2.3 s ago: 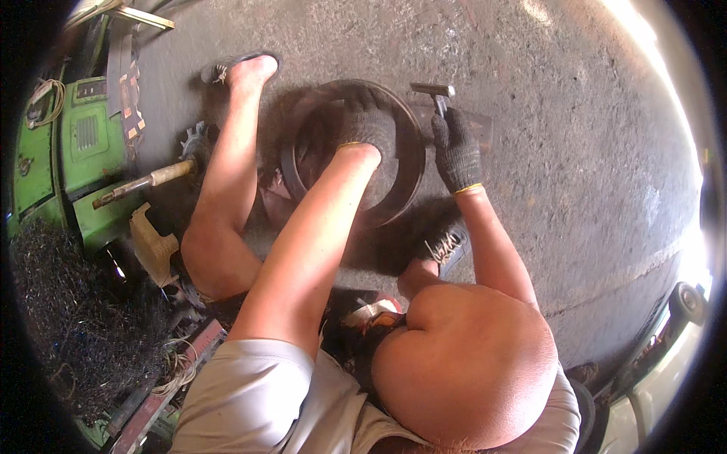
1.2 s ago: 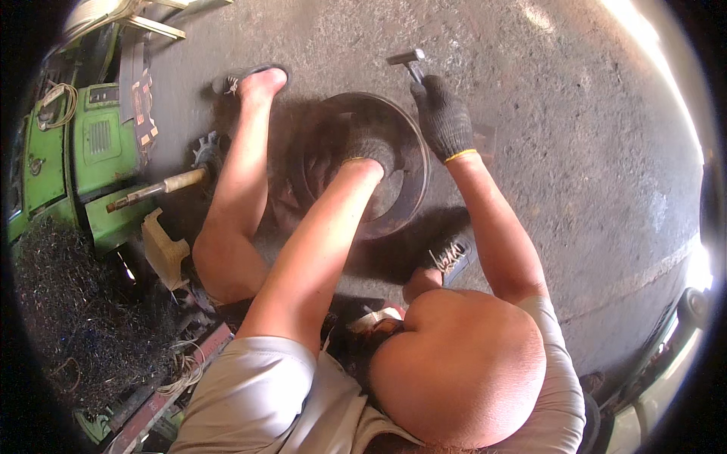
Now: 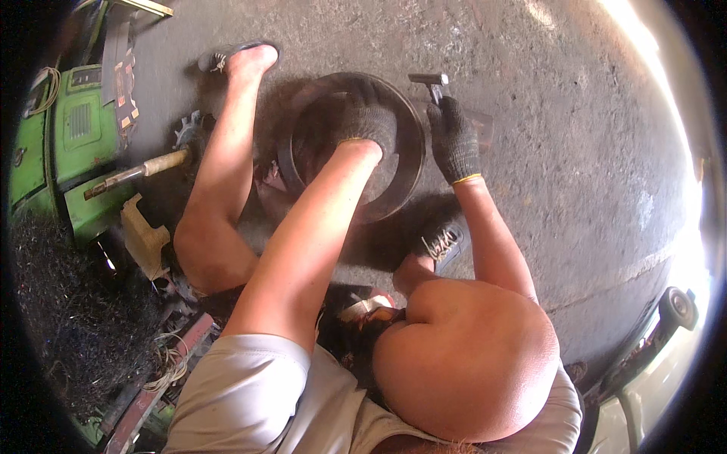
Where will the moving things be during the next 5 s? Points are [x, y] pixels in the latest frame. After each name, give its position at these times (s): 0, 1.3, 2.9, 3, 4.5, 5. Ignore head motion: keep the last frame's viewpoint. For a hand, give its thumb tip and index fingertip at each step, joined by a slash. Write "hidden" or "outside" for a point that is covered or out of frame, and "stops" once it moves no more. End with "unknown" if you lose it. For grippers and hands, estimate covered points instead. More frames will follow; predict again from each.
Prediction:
small steel hammer: [435, 92] [444, 134] [436, 127] [434, 126] [433, 118] [444, 105]
right hand: [432, 115]/[438, 102] [433, 145]/[444, 141] [428, 142]/[439, 134] [427, 142]/[438, 133] [430, 134]/[438, 129] [432, 120]/[440, 115]

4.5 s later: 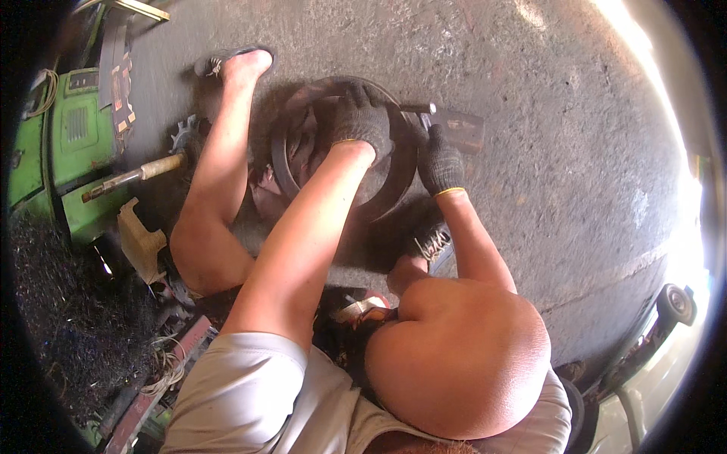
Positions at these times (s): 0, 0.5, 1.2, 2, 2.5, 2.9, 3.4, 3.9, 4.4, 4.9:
small steel hammer: [425, 120] [435, 107] [418, 105] [450, 110] [415, 102] [434, 146] [437, 128] [430, 123] [423, 121] [417, 113]
right hand: [422, 136]/[430, 131] [424, 122]/[432, 117] [419, 119]/[427, 115] [437, 127]/[443, 116] [418, 116]/[424, 111] [429, 157]/[433, 156] [424, 139]/[431, 131] [422, 134]/[431, 128] [417, 136]/[428, 134] [417, 127]/[426, 121]

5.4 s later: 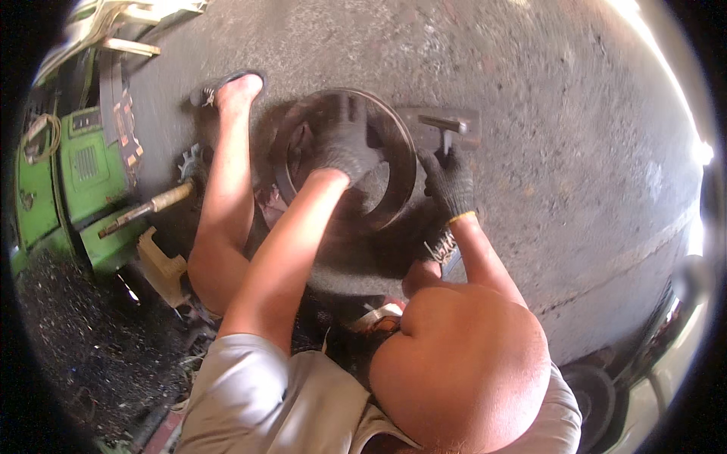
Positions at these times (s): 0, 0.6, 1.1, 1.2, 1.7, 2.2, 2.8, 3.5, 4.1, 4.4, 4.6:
small steel hammer: [445, 137] [429, 172] [435, 164] [432, 163] [441, 161] [457, 140] [412, 111] [419, 111] [403, 112] [403, 111] [412, 101]
left hand: [376, 148]/[356, 94] [318, 114]/[305, 95] [342, 102]/[332, 78] [340, 104]/[331, 82] [339, 109]/[316, 83] [383, 153]/[367, 105] [375, 145]/[370, 110] [382, 143]/[375, 115] [381, 135]/[374, 112] [380, 140]/[373, 112] [385, 148]/[379, 120]
right hand: [423, 152]/[431, 153] [409, 185]/[408, 175] [414, 174]/[410, 170] [415, 172]/[411, 169] [423, 169]/[419, 166] [434, 159]/[439, 160] [410, 138]/[422, 132] [416, 136]/[427, 127] [405, 131]/[418, 132] [404, 131]/[417, 132] [407, 125]/[419, 125]

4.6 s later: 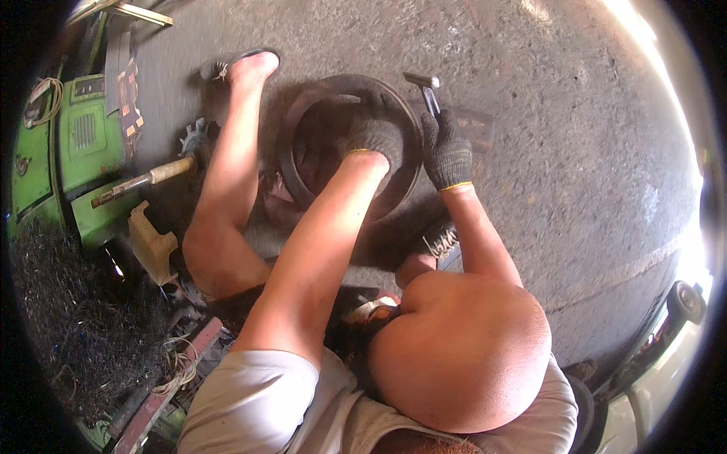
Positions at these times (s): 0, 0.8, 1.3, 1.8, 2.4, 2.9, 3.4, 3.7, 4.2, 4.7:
left hand: [396, 141]/[392, 112] [397, 131]/[391, 103] [395, 128]/[387, 104] [393, 137]/[386, 101] [390, 131]/[388, 96] [395, 137]/[389, 101] [394, 129]/[387, 103] [392, 139]/[384, 99] [393, 133]/[385, 94] [392, 134]/[388, 104]

